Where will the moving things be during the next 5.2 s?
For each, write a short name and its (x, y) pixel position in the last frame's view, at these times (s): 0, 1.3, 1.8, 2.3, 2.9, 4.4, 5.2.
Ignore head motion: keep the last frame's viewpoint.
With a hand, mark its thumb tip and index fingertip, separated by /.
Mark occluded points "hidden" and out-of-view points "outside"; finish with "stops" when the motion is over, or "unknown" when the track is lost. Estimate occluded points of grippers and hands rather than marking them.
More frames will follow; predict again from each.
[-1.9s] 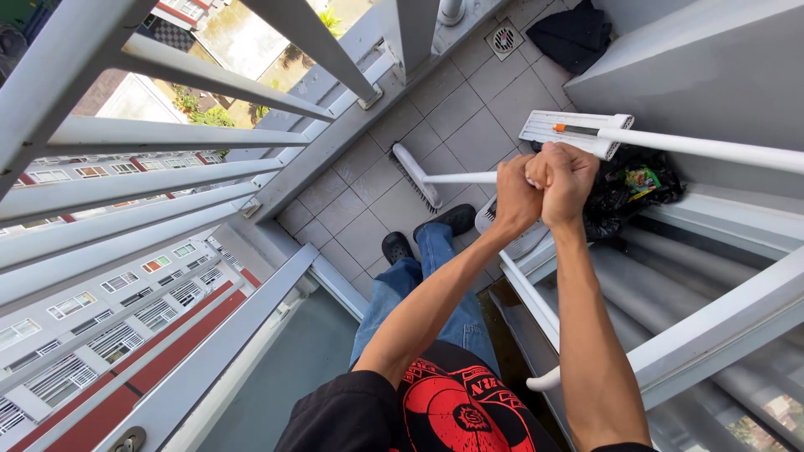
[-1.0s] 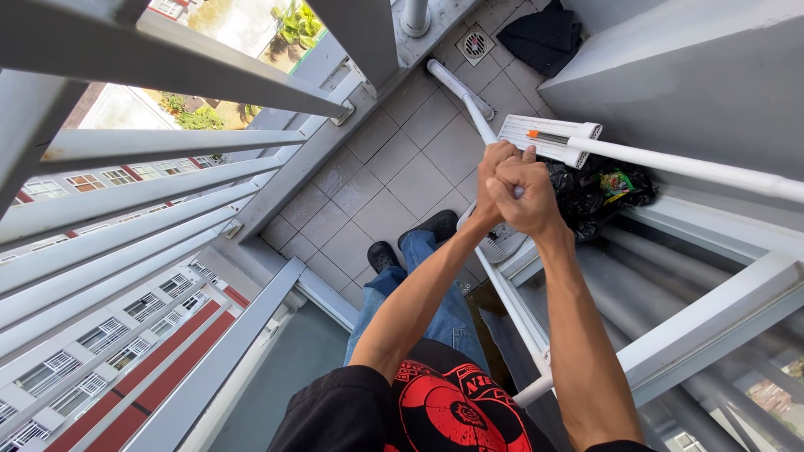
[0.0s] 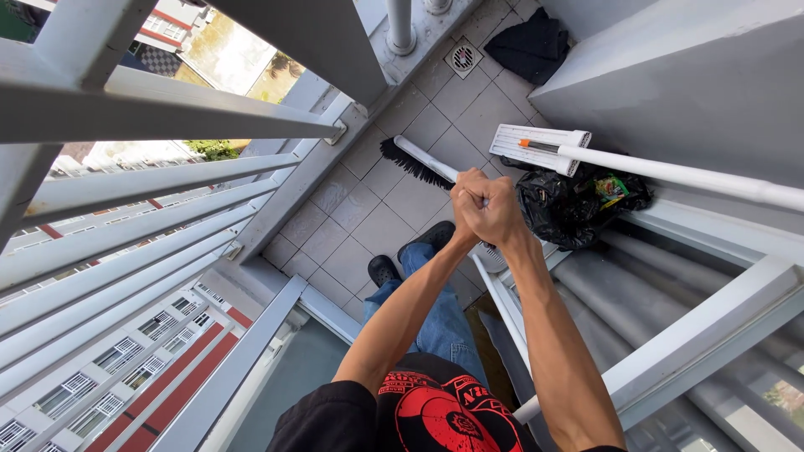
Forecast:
white broom with black bristles: (427, 161) (415, 199) (482, 95) (467, 101) (422, 174) (392, 171) (472, 92)
left hand: (494, 191)/(481, 198) (532, 192)/(524, 197) (523, 167)/(502, 179) (539, 166)/(520, 188) (519, 205)/(502, 206) (513, 183)/(501, 188) (552, 188)/(544, 185)
right hand: (464, 192)/(480, 210) (515, 176)/(522, 197) (480, 196)/(499, 208) (493, 212)/(515, 227) (499, 198)/(512, 217) (515, 159)/(521, 185) (533, 174)/(544, 200)

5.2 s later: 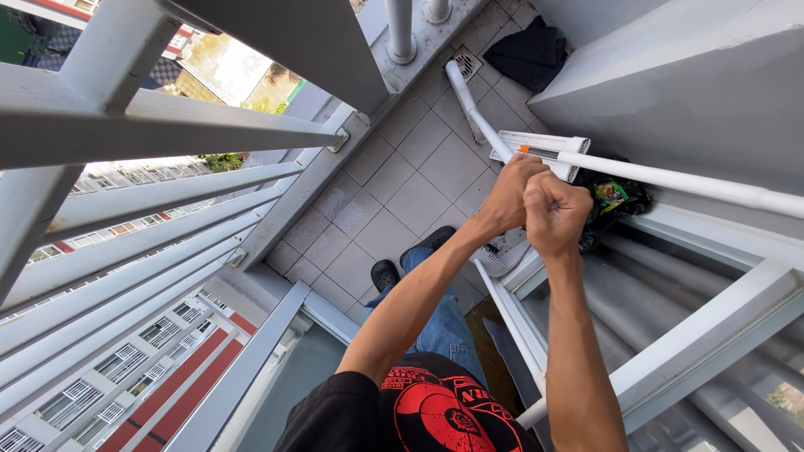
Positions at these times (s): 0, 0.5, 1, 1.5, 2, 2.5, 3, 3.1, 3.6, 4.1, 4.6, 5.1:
white broom with black bristles: (467, 103) (370, 200) (422, 129) (442, 88) (393, 161) (355, 193) (429, 130) (448, 115) (462, 123) (462, 221) (459, 188) (456, 156)
left hand: (551, 197)/(543, 194) (487, 191)/(479, 195) (500, 189)/(484, 184) (502, 163)/(489, 164) (502, 185)/(494, 183) (458, 215)/(448, 214) (514, 204)/(500, 197) (519, 195)/(506, 190) (548, 208)/(540, 197) (478, 211)/(468, 206) (473, 185)/(471, 188) (475, 180)/(467, 181)
right hand: (530, 185)/(542, 211) (479, 173)/(490, 198) (475, 173)/(484, 198) (472, 161)/(485, 185) (481, 167)/(493, 195) (446, 199)/(453, 222) (508, 185)/(509, 211) (511, 179)/(514, 208) (538, 196)/(550, 225) (453, 182)/(459, 213) (447, 172)/(453, 200) (448, 172)/(456, 199)

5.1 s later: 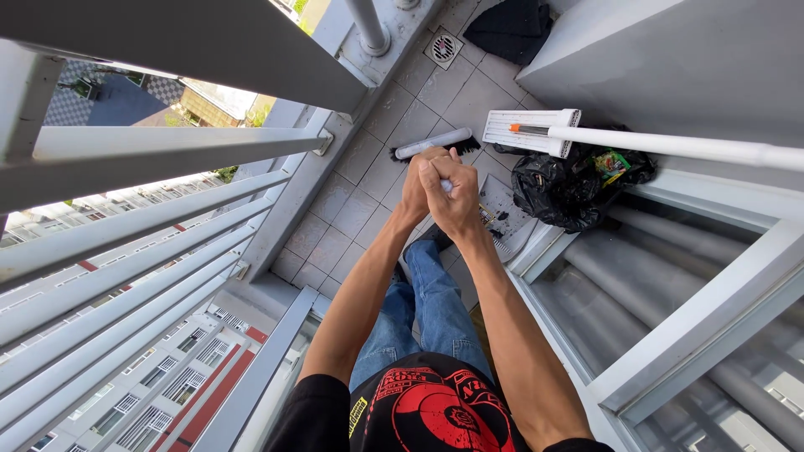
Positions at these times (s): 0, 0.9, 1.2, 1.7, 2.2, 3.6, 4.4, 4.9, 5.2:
white broom with black bristles: (433, 143) (435, 135) (443, 201) (430, 141) (434, 94) (425, 147) (419, 176) (424, 226) (426, 161)
left hand: (457, 167)/(450, 169) (493, 166)/(468, 185) (478, 185)/(467, 178) (457, 176)/(439, 188) (478, 172)/(459, 185) (461, 177)/(438, 191) (499, 217)/(477, 220) (466, 218)/(452, 214) (461, 189)/(442, 202)
right hand: (423, 160)/(436, 187) (458, 183)/(468, 210) (448, 152)/(458, 187) (420, 192)/(430, 215) (441, 200)/(448, 221) (426, 188)/(440, 212) (476, 233)/(483, 252) (446, 190)/(452, 221) (423, 194)/(433, 217)

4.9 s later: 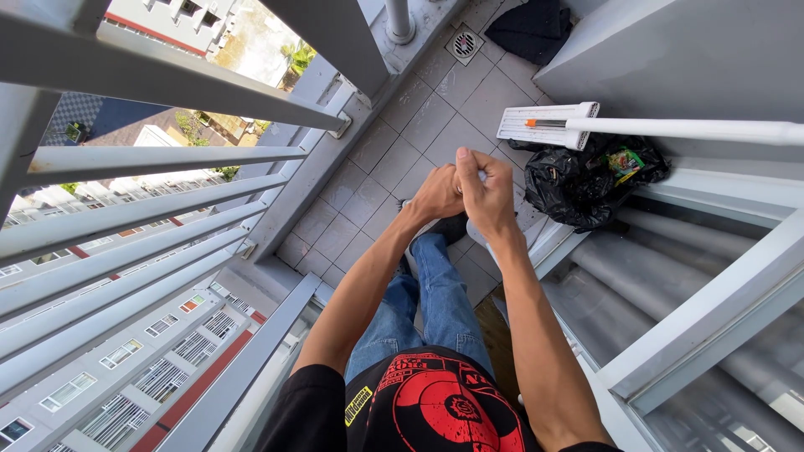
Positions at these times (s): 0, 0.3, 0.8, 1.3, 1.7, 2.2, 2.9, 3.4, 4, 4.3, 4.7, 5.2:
white broom with black bristles: (435, 198) (439, 133) (435, 59) (375, 160) (358, 168) (436, 27) (330, 136) (317, 145) (422, 25) outside (339, 100) (304, 139)
left hand: (477, 196)/(462, 193) (472, 166)/(452, 179) (474, 171)/(459, 171) (460, 181)/(454, 165) (442, 160)/(430, 166) (485, 96)/(466, 110) (441, 138)/(439, 131) (404, 147)/(396, 152) (492, 96)/(473, 90) (512, 81)/(500, 74) (454, 109)/(443, 106) (394, 136)/(383, 147)
right hand: (460, 153)/(465, 187) (436, 160)/(445, 186) (430, 189)/(448, 205) (460, 161)/(467, 180) (420, 141)/(431, 169) (432, 124)/(450, 140) (411, 96)/(418, 120) (372, 128)/(386, 150) (458, 72)/(470, 99) (474, 60)/(487, 89) (428, 58)/(437, 100) (357, 117)/(370, 140)

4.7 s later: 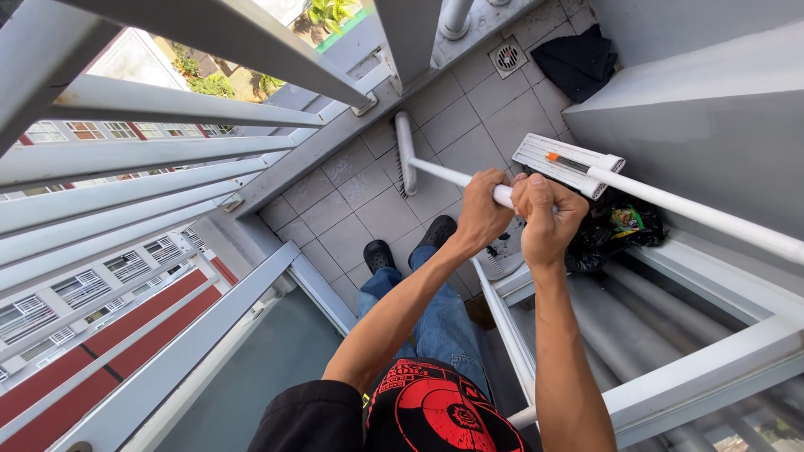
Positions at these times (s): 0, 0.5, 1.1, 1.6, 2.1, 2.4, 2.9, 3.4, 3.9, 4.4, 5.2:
white broom with black bristles: (408, 157) (346, 171) (483, 103) (471, 110) (278, 235) (224, 283) (240, 263) (266, 240) (336, 195) (271, 245) (287, 235)
left hand: (519, 197)/(509, 191) (439, 192)/(424, 197) (532, 176)/(518, 165) (538, 171)/(527, 164) (377, 233)/(369, 230) (309, 258)/(305, 256) (315, 277)/(289, 263) (310, 283)/(293, 268) (322, 275)/(309, 260) (291, 291)/(279, 277) (298, 296)/(288, 282)
right hand: (538, 175)/(528, 215) (422, 181)/(426, 206) (514, 157)/(521, 185) (516, 165)/(521, 191) (345, 236)/(359, 258) (262, 284)/(275, 295) (320, 268)/(325, 246) (365, 231)/(377, 222) (442, 198)/(453, 188) (336, 223)/(353, 207) (389, 210)/(386, 198)

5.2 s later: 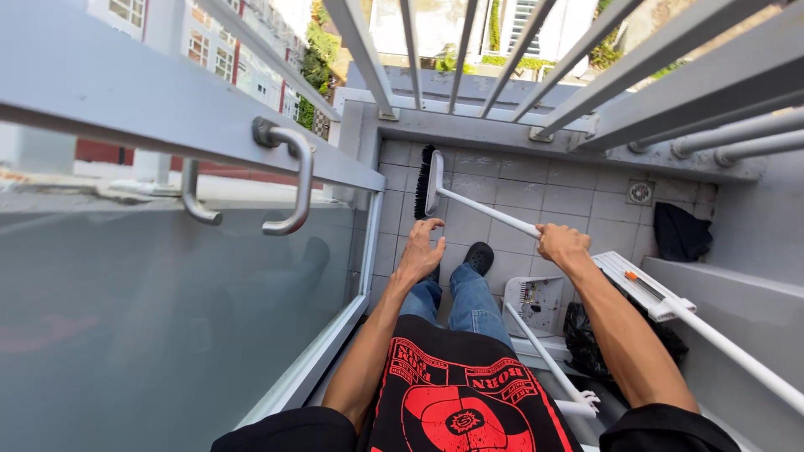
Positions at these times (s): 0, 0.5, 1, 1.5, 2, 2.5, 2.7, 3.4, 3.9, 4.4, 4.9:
white broom with black bristles: (435, 186) (552, 193) (487, 194) (390, 180) (475, 193) (569, 202) (543, 205) (392, 172) (479, 185) (565, 197) (485, 189)
left hand: (444, 240)/(442, 224) (503, 237)/(505, 220) (448, 230)/(447, 214) (412, 238)/(409, 222) (471, 242)/(471, 226) (488, 246)/(489, 230) (467, 242)/(467, 226) (417, 244)/(414, 229) (475, 240)/(476, 224) (508, 246)/(511, 230) (460, 242)/(462, 227)
right hand: (541, 236)/(540, 226) (635, 261)/(633, 252) (548, 219)/(554, 213) (468, 215)/(470, 211) (574, 251)/(577, 248) (633, 250)/(639, 249) (601, 234)/(603, 230) (474, 210)/(484, 207) (574, 248)/(584, 253) (637, 257)/(650, 260) (564, 224)/(581, 224)

